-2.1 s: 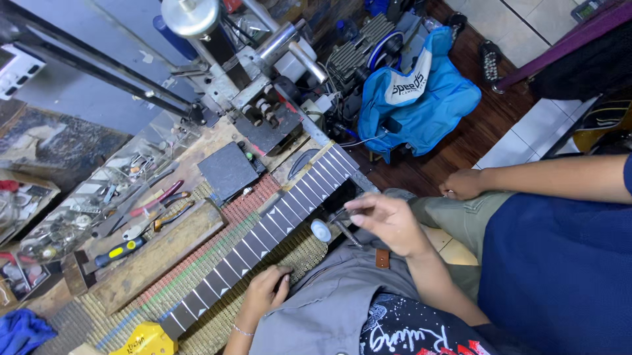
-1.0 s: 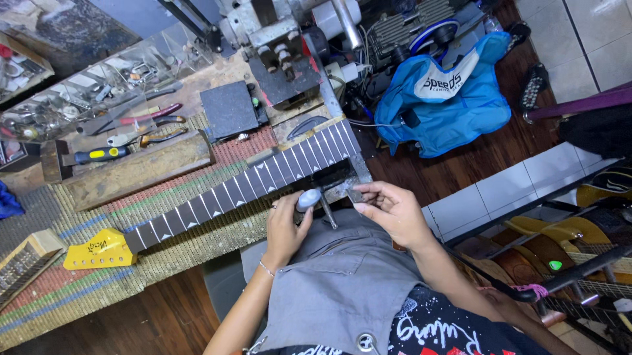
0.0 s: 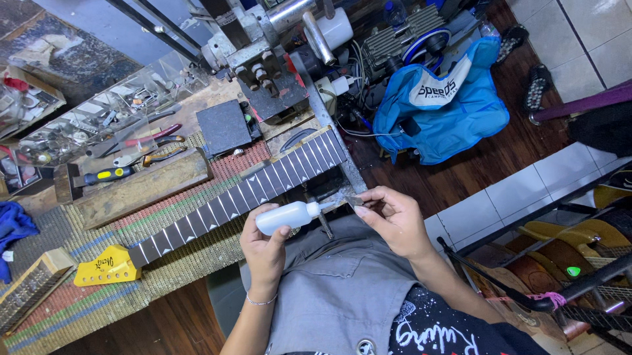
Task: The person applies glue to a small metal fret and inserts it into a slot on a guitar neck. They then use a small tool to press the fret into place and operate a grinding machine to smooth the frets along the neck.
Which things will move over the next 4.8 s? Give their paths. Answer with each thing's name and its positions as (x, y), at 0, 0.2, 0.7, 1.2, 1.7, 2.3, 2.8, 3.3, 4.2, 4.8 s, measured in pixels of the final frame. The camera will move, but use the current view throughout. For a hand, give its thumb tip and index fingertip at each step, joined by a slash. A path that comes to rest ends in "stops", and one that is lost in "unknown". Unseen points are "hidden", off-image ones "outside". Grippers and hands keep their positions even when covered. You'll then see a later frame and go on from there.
white plastic glue bottle: (286, 217) (278, 215) (275, 211) (278, 208) (281, 217) (267, 239) (234, 254) (233, 241) (270, 236) (310, 250)
small metal razor blade: (354, 201) (348, 201) (341, 195) (339, 192) (343, 193) (326, 205) (325, 208) (333, 199) (340, 203) (351, 231)
left hand: (285, 224)/(270, 207) (276, 223)/(261, 207) (275, 220)/(262, 204) (279, 217)/(264, 201) (278, 222)/(265, 212) (253, 243)/(267, 216) (201, 250)/(244, 234) (206, 236)/(225, 216) (259, 234)/(269, 215) (327, 243)/(310, 241)
right hand: (356, 210)/(357, 197) (351, 209)/(353, 198) (346, 203)/(345, 193) (345, 201)/(344, 191) (347, 200)/(348, 189) (331, 212)/(330, 201) (330, 215)/(328, 203) (335, 207)/(335, 197) (344, 211)/(346, 203) (352, 230)/(352, 229)

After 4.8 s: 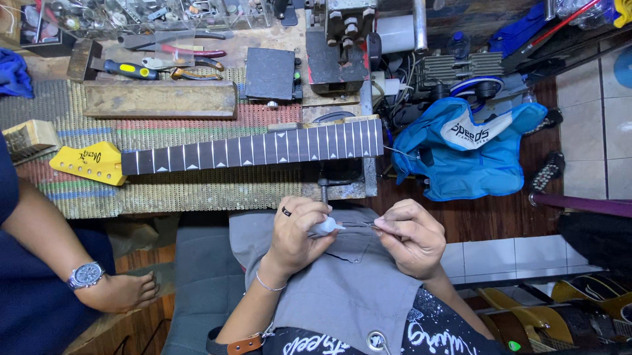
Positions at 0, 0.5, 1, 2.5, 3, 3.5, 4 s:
white plastic glue bottle: (325, 227) (337, 213) (358, 234) (357, 227) stops
small metal razor blade: (373, 225) (383, 198) (374, 200) (363, 202) stops
left hand: (341, 227)/(327, 219) (342, 202)/(345, 202) (364, 212)/(364, 213) (356, 205)/(363, 206) (357, 203)/(363, 203) (354, 205)/(362, 205) (353, 205)/(361, 209)
right hand: (374, 225)/(376, 224) (385, 202)/(386, 202) (380, 203)/(378, 203) (364, 208)/(363, 207) stops

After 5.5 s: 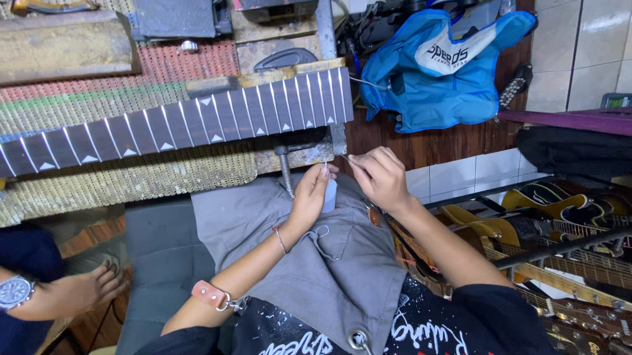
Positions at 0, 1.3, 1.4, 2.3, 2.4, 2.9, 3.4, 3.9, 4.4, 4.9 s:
white plastic glue bottle: (330, 193) (329, 249) (333, 250) (313, 218) (309, 215) (303, 208) (302, 209) (303, 211) (302, 211) (298, 208)
small metal razor blade: (347, 158) (386, 235) (399, 216) (386, 191) (386, 190) (377, 190) (374, 190) stops
left hand: (324, 168)/(336, 171) (343, 258)/(356, 220) (347, 250)/(356, 213) (333, 233)/(311, 203) (328, 228)/(303, 198) (330, 219)/(291, 185) (329, 221)/(287, 183) (330, 223)/(284, 183) (329, 221)/(285, 184) (323, 217)/(289, 191)
right hand: (352, 161)/(349, 159) (387, 241)/(397, 234) (399, 222)/(409, 215) (391, 203)/(394, 188) (391, 204)/(396, 188) (382, 204)/(386, 188) (379, 203)/(381, 188) (376, 201)/(378, 186) stops

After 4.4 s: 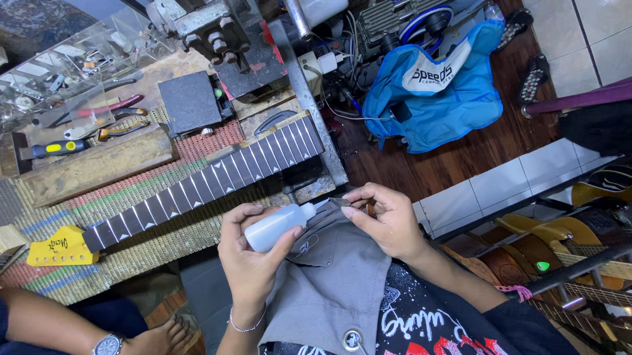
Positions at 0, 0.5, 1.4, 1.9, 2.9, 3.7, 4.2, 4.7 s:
white plastic glue bottle: (278, 227) (277, 227) (275, 227) (270, 230) (269, 228) (309, 221) (304, 235) (315, 207)
small metal razor blade: (340, 202) (339, 202) (341, 196) (333, 201) (331, 202) (348, 197) (343, 203) (339, 185)
left hand: (300, 232)/(261, 209) (298, 230)/(269, 215) (292, 231)/(268, 216) (286, 232)/(262, 220) (287, 231)/(263, 217) (322, 232)/(310, 207) (316, 240)/(307, 224) (328, 211)/(320, 196)
right hand: (346, 210)/(345, 199) (345, 211)/(345, 201) (347, 207)/(346, 195) (340, 211)/(340, 200) (337, 211)/(336, 199) (350, 198)/(354, 194) (348, 207)/(350, 202) (343, 188)/(344, 185)

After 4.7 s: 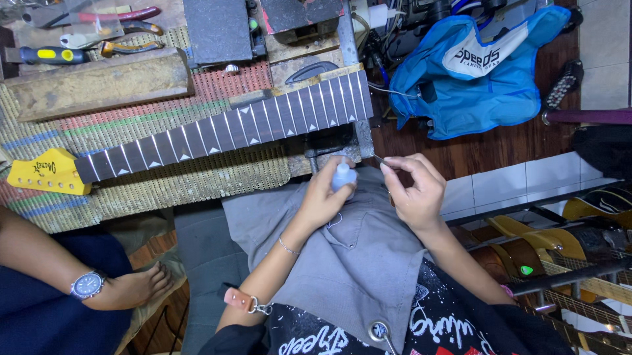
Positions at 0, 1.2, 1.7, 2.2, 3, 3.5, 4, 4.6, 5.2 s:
white plastic glue bottle: (343, 178) (356, 194) (355, 194) (355, 194) (356, 193) (353, 192) (335, 224) (303, 243) (309, 250)
small metal razor blade: (380, 160) (355, 165) (355, 166) (356, 166) (354, 165) (372, 156) (368, 162) (363, 190) (363, 216)
left hand: (355, 185)/(350, 167) (356, 175)/(359, 175) (360, 176)/(362, 181) (361, 173)/(363, 181) (357, 173)/(359, 176) (367, 185)/(372, 188) (348, 216)/(357, 215) (322, 235)/(332, 228) (332, 241)/(333, 227)
right hand: (384, 163)/(386, 161) (359, 170)/(358, 170) (357, 172)/(358, 171) (357, 173)/(358, 172) (354, 176)/(356, 171) (377, 161)/(377, 157) (375, 165)/(376, 160) (370, 182)/(361, 174) (373, 221)/(359, 215)

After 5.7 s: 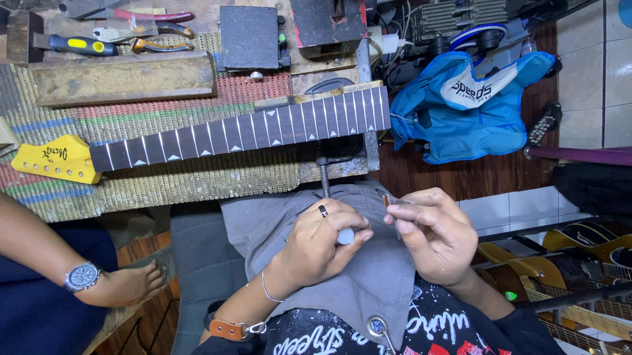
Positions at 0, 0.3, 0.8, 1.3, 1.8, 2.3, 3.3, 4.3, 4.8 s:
white plastic glue bottle: (345, 237) (353, 223) (341, 198) (331, 181) (334, 182) (335, 181) (335, 180) (291, 186) (229, 184)
small metal razor blade: (392, 205) (382, 203) (388, 162) (383, 167) (376, 161) (372, 164) (373, 165) (364, 164) (369, 158)
left hand: (368, 229)/(367, 222) (369, 228)/(364, 195) (356, 206)/(348, 182) (339, 185)/(331, 174) (341, 185)/(332, 174) (342, 186)/(331, 174) (342, 185)/(332, 172) (300, 190)/(298, 174) (239, 189)/(233, 170)
right hand: (399, 218)/(392, 207) (370, 224)/(379, 191) (375, 177)/(388, 147) (386, 164)/(382, 154) (378, 168)/(378, 153) (374, 171)/(373, 158) (373, 172)/(372, 159) (365, 163)/(371, 154) (370, 156)/(372, 154)

